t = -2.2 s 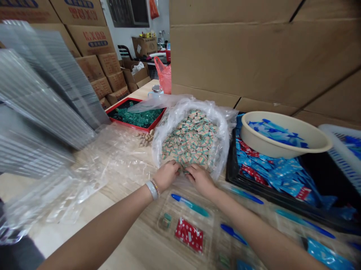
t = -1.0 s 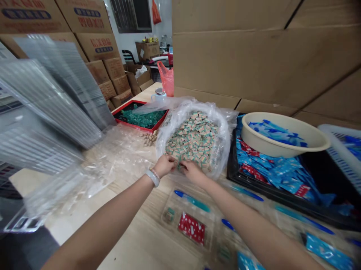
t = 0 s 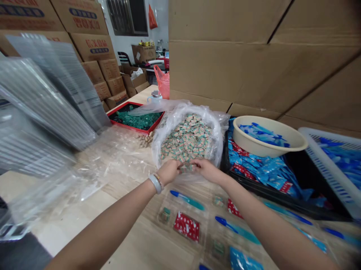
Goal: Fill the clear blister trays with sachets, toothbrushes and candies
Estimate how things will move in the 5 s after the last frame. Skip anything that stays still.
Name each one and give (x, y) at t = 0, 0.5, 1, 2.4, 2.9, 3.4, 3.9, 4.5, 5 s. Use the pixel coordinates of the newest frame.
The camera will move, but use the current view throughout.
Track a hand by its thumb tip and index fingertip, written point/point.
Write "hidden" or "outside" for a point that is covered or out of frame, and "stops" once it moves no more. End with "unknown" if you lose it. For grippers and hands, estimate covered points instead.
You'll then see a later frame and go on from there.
small stack of tan-green candies: (182, 165) (186, 164) (183, 164) outside outside outside outside hidden hidden
small stack of tan-green candies: (190, 164) (192, 166) hidden hidden outside outside outside hidden hidden
left hand: (181, 171)/(184, 169) (185, 170)/(186, 168) (185, 166)/(186, 165) outside outside outside outside (185, 142)/(183, 150) (189, 136)/(187, 117)

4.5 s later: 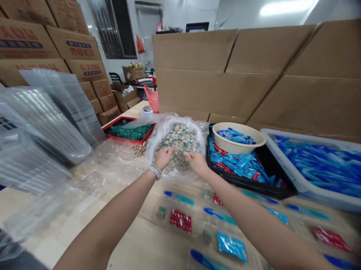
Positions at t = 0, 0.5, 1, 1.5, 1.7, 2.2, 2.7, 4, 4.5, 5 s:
clear plastic bag of candies: (178, 144) (178, 144) (178, 144) (176, 145) (177, 136) (177, 144) stops
left hand: (174, 147)/(173, 154) (178, 143)/(175, 127) (173, 154)/(176, 148) (178, 179)/(177, 175) (179, 149)/(179, 151) (173, 174)/(172, 174) (170, 166)/(175, 160) (180, 165)/(182, 165) (178, 160)/(179, 160) (181, 160)/(180, 158)
right hand: (185, 154)/(186, 160) (184, 146)/(186, 130) (184, 147)/(181, 137) (182, 151)/(181, 152) (190, 143)/(190, 148) (185, 159)/(183, 163) (184, 166)/(177, 160) (185, 165)/(182, 163) (185, 159)/(186, 160) (185, 158)/(186, 158)

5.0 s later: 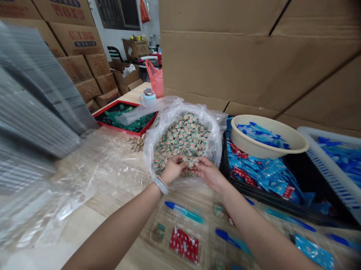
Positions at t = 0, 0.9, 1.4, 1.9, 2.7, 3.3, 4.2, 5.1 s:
small stack of tan-green candies: (185, 160) (187, 162) (185, 162) (183, 160) (184, 165) (183, 165) (176, 159) (176, 159)
small stack of tan-green candies: (193, 161) (193, 162) (194, 162) (195, 164) (196, 163) (190, 164) (186, 155) (192, 157)
left hand: (188, 162)/(187, 160) (190, 164)/(191, 160) (185, 166)/(188, 165) (182, 165)/(187, 163) (188, 167)/(187, 167) (187, 168)/(189, 166) (176, 163)/(179, 160) (179, 163)/(180, 160)
right hand: (194, 163)/(195, 161) (192, 164)/(193, 161) (196, 165)/(196, 163) (197, 167)/(194, 161) (196, 162)/(197, 161) (190, 167)/(186, 160) (190, 158)/(182, 156) (191, 159)/(192, 158)

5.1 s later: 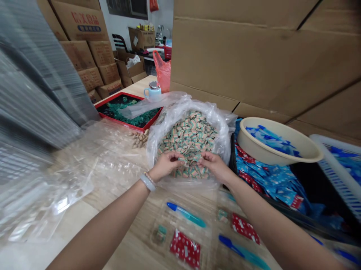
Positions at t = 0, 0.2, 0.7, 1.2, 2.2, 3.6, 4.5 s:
small stack of tan-green candies: (182, 159) (188, 161) (185, 157) (185, 157) (180, 170) (183, 169) (183, 169)
small stack of tan-green candies: (199, 157) (196, 159) (197, 160) (193, 158) (188, 170) (195, 166) (199, 171)
left hand: (185, 163)/(186, 160) (191, 168)/(194, 165) (190, 159)/(188, 156) (187, 158)/(186, 154) (180, 174)/(185, 170) (180, 173)/(186, 171) (188, 167)/(185, 166)
right hand: (198, 160)/(198, 159) (195, 161)/(198, 159) (198, 166)/(195, 162) (197, 166)/(192, 164) (195, 174)/(187, 171) (194, 166)/(194, 164) (199, 172)/(200, 170)

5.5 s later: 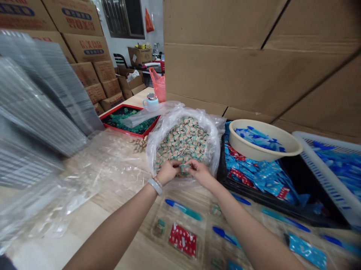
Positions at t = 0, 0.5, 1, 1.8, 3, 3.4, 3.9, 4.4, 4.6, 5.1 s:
small stack of tan-green candies: (181, 167) (183, 169) (179, 162) (285, 262) (276, 230) (277, 230) (273, 233) stops
small stack of tan-green candies: (187, 167) (190, 169) (202, 167) outside outside outside outside stops
left hand: (181, 170)/(187, 168) (180, 171)/(184, 167) (186, 166)/(184, 163) outside (292, 245)/(288, 240) (291, 245)/(293, 240) (282, 238)/(284, 241) (279, 240)/(279, 241) (283, 245)/(284, 243) (285, 248)/(280, 246)
right hand: (186, 169)/(185, 166) (189, 171)/(185, 169) (208, 171)/(205, 168) unknown

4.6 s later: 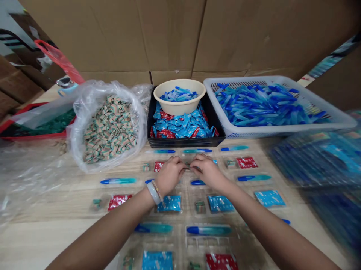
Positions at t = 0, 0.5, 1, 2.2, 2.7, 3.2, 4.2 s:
left hand: (185, 171)/(188, 169) (186, 172)/(186, 172) (185, 170)/(186, 169) (187, 170)/(186, 172) (194, 165)/(195, 162) (232, 159)/(231, 163) (153, 155)/(154, 162)
right hand: (192, 167)/(191, 170) (192, 164)/(189, 167) (192, 165)/(190, 167) (190, 163)/(190, 167) (246, 153)/(243, 157) (242, 165)/(237, 165) (173, 154)/(177, 158)

